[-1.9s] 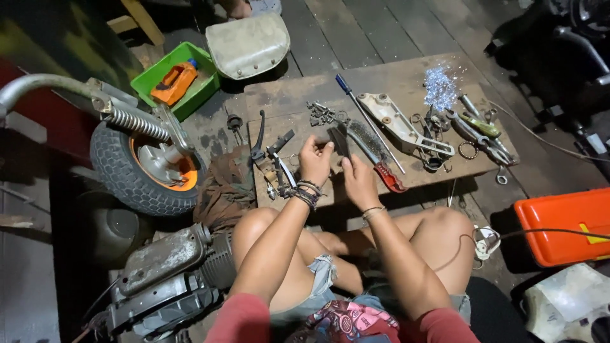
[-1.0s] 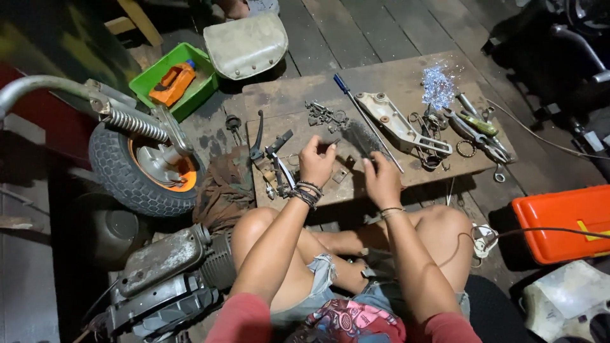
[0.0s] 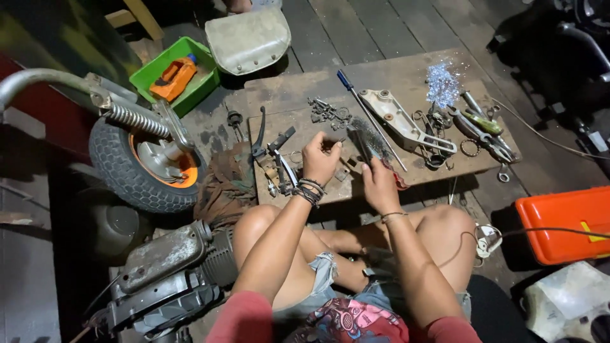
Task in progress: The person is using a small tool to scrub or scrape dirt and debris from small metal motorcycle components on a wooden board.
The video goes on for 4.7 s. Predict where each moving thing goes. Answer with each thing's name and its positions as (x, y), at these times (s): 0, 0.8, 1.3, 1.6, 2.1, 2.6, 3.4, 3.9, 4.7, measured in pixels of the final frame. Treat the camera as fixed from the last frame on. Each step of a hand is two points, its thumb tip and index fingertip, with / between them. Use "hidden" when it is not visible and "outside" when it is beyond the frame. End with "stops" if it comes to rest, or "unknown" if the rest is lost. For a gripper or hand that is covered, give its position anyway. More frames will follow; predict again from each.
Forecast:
flat black scrubbing tool: (361, 145) (348, 146) (358, 140) (356, 142) (346, 146) (358, 141) (350, 142) (362, 140) (357, 143)
right hand: (365, 168)/(363, 167) (353, 164)/(352, 168) (360, 158)/(362, 171) (357, 161)/(360, 174) (349, 163)/(353, 173) (363, 161)/(361, 154) (359, 160)/(357, 164) (368, 160)/(368, 150) (365, 163)/(365, 156)

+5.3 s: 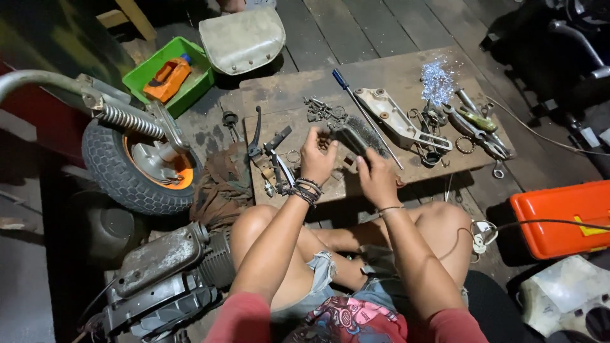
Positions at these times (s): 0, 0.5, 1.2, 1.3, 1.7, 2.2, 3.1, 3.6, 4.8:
flat black scrubbing tool: (350, 142) (351, 143) (354, 142) (360, 141) (351, 146) (360, 141) (360, 138) (350, 141) (338, 137)
left hand: (335, 142)/(329, 135) (338, 144)/(333, 134) (338, 144)/(333, 132) (338, 144)/(332, 131) (338, 144)/(333, 130) (338, 145)/(332, 130) (336, 144)/(330, 129) (335, 144)/(329, 130) (324, 135)/(316, 126)
right hand: (358, 159)/(358, 159) (361, 164)/(362, 157) (364, 163)/(363, 156) (368, 162)/(367, 154) (360, 166)/(362, 166) (370, 161)/(371, 154) (370, 159)/(369, 152) (360, 160)/(362, 160) (347, 152)/(346, 157)

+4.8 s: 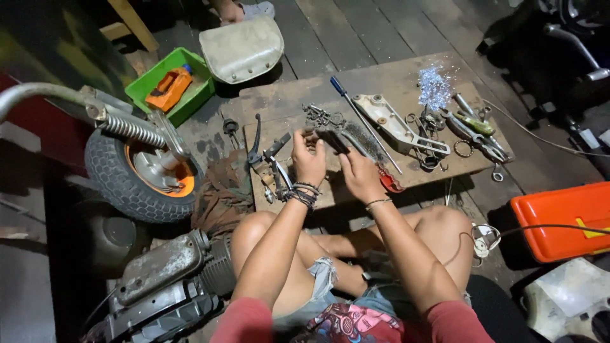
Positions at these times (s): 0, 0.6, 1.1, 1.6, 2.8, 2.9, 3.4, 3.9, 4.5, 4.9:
flat black scrubbing tool: (335, 142) (338, 139) (342, 143) (349, 139) (343, 146) (343, 144) (342, 146) (350, 142) stops
right hand: (343, 157)/(343, 162) (345, 155)/(346, 161) (347, 157)/(349, 162) (354, 156)/(357, 162) (351, 160)/(354, 170) (349, 160)/(354, 169) (349, 161)/(352, 169) (358, 157)/(358, 165) (355, 160)/(358, 168) (357, 160)/(359, 171)

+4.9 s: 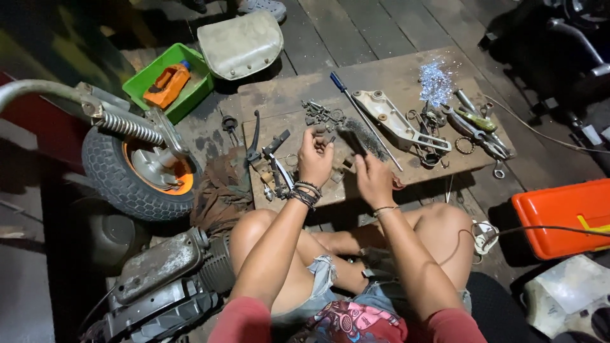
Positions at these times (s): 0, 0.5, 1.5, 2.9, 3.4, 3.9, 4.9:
flat black scrubbing tool: (353, 143) (349, 142) (353, 142) (348, 144) (334, 153) (341, 153) (338, 159)
small dark metal part: (324, 142) (324, 142) (325, 142) (323, 144) (317, 151) (307, 155) (311, 159)
left hand: (330, 145)/(324, 133) (331, 146)/(325, 134) (330, 144)/(324, 134) (327, 145)/(322, 134) (326, 154)/(317, 137) (309, 159)/(302, 146) (316, 162)/(310, 150)
right hand: (358, 158)/(360, 170) (355, 158)/(359, 171) (358, 156)/(360, 168) (355, 160)/(357, 151) (343, 170)/(345, 169) (351, 172)/(351, 166) (346, 177)/(347, 173)

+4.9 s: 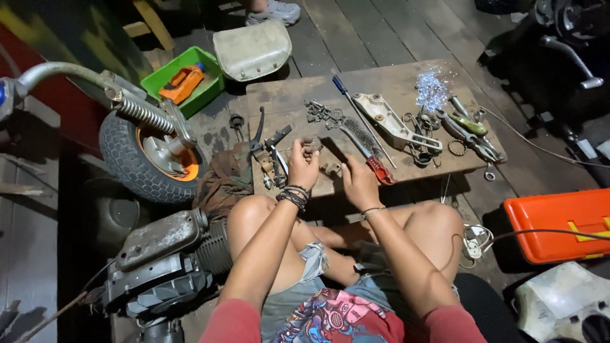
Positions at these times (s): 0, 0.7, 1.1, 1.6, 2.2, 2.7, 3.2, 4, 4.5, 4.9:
flat black scrubbing tool: (335, 151) (329, 156) (336, 150) (329, 157) (332, 156) (341, 150) (334, 154) (349, 147) (337, 143) (335, 150)
left hand: (316, 153)/(311, 142) (315, 151)/(310, 141) (316, 150)/(310, 142) (315, 150)/(309, 140) (317, 151)/(311, 141) (318, 151)/(311, 141) (319, 151)/(312, 141) (319, 151)/(312, 140) (328, 159)/(320, 143) (330, 158)/(319, 140)
right hand: (342, 167)/(344, 165) (338, 172)/(339, 170) (345, 169)/(346, 166) (340, 174)/(337, 169) (341, 173)/(341, 171) (349, 169)/(349, 167) (344, 172)/(343, 167) (354, 163)/(353, 170) (348, 157)/(348, 149) (345, 166)/(346, 158)

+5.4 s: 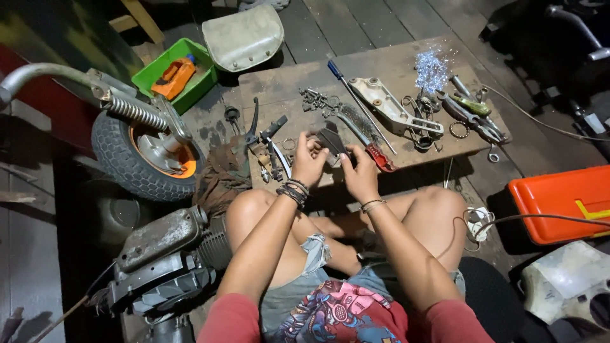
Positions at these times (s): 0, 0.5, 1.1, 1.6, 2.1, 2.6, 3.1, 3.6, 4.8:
left hand: (327, 150)/(315, 133) (318, 144)/(306, 129) (324, 148)/(312, 131) (319, 145)/(304, 130) (320, 145)/(310, 129) (326, 150)/(315, 133) (321, 149)/(309, 131) (317, 146)/(305, 130) (316, 145)/(306, 130)

